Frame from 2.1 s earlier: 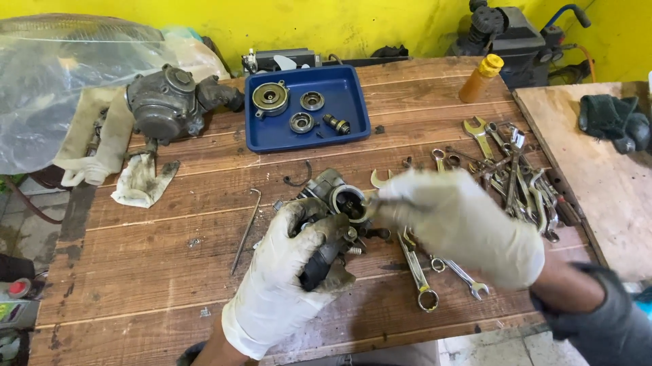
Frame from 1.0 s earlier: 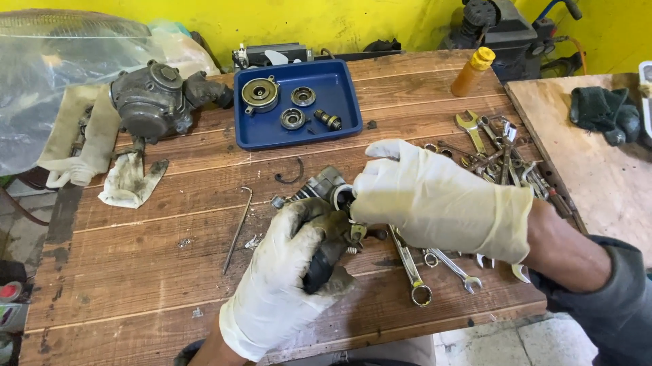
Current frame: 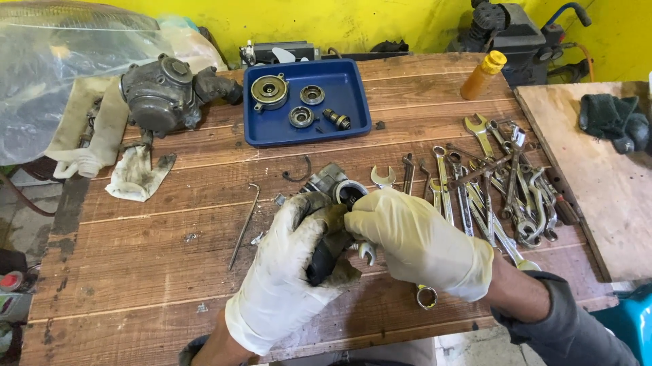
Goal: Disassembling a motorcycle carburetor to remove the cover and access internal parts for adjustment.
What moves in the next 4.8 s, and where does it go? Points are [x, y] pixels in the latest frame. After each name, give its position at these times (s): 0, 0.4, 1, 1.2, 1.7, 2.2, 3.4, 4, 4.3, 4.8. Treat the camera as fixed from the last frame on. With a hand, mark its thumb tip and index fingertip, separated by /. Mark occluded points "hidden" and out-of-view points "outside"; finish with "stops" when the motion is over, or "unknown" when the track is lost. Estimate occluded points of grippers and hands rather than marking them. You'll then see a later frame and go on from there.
grey metal carburetor with black intake: [330, 218] [326, 217] [325, 216] [326, 215] [328, 219] [336, 223] [337, 220] [344, 226] [338, 220] [333, 218]
small silver combination wrench: [369, 251] [386, 200] [385, 267] [381, 266] [382, 246] [377, 196] [397, 273] [400, 170] [393, 240] [373, 245]
left hand: [360, 253]/[347, 212] [335, 258]/[339, 209] [352, 259]/[337, 210] [348, 255]/[339, 210] [346, 262]/[344, 217] [346, 268]/[353, 225] [367, 268]/[354, 220] [359, 275]/[363, 238] [358, 266]/[355, 223] [356, 257]/[353, 220]
right hand: [388, 243]/[357, 234] [400, 220]/[371, 193] [368, 247]/[362, 259] [363, 244]/[362, 263] [370, 241]/[369, 254] [422, 180]/[382, 192] [375, 249]/[376, 267] [435, 162]/[417, 188] [374, 246]/[367, 223] [398, 243]/[360, 222]

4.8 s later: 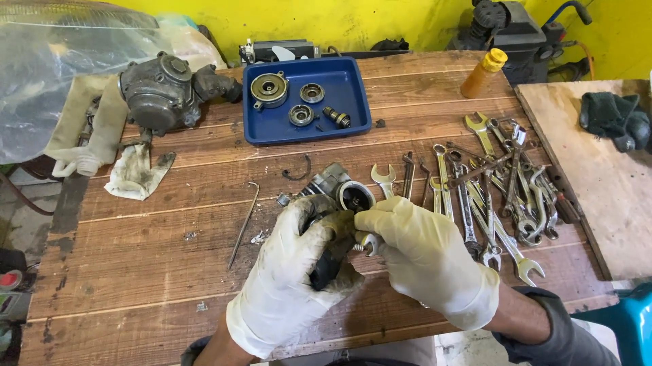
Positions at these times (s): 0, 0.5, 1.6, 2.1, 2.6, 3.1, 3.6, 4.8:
left hand: [355, 255]/[352, 218] [346, 262]/[343, 211] [360, 250]/[351, 216] [350, 253]/[348, 214] [334, 252]/[340, 198] [348, 250]/[343, 190] stops
right hand: [398, 242]/[359, 220] [373, 232]/[359, 217] [402, 240]/[375, 242] [375, 226]/[360, 223] [369, 226]/[355, 220] [379, 228]/[362, 224] [385, 225]/[367, 226] [377, 230]/[365, 221]

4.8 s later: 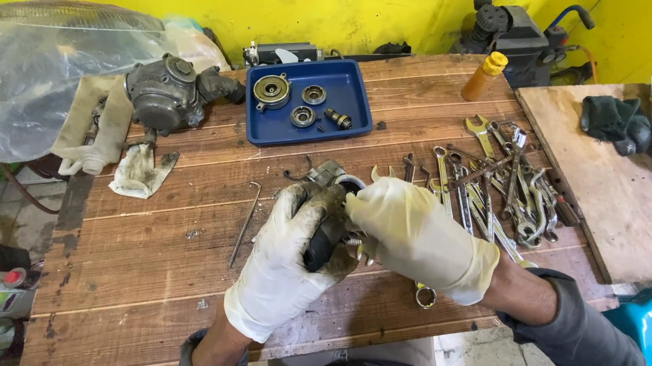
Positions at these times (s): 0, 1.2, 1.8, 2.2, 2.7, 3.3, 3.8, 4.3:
small silver combination wrench: [367, 249] [354, 245] [361, 237] [357, 240] [359, 236] [364, 255] [359, 241] [370, 241]
left hand: [343, 246]/[343, 188] [323, 227]/[301, 198] [320, 216]/[301, 192] [317, 218]/[307, 191] [327, 214]/[309, 187] [321, 215]/[310, 191] [325, 215]/[311, 191] [320, 218]/[309, 190]
right hand: [376, 228]/[364, 220] [354, 224]/[351, 219] [364, 221]/[369, 230] [379, 227]/[363, 229] [368, 225]/[364, 221] [373, 235]/[351, 222] [359, 220]/[363, 221] [361, 225]/[342, 206]

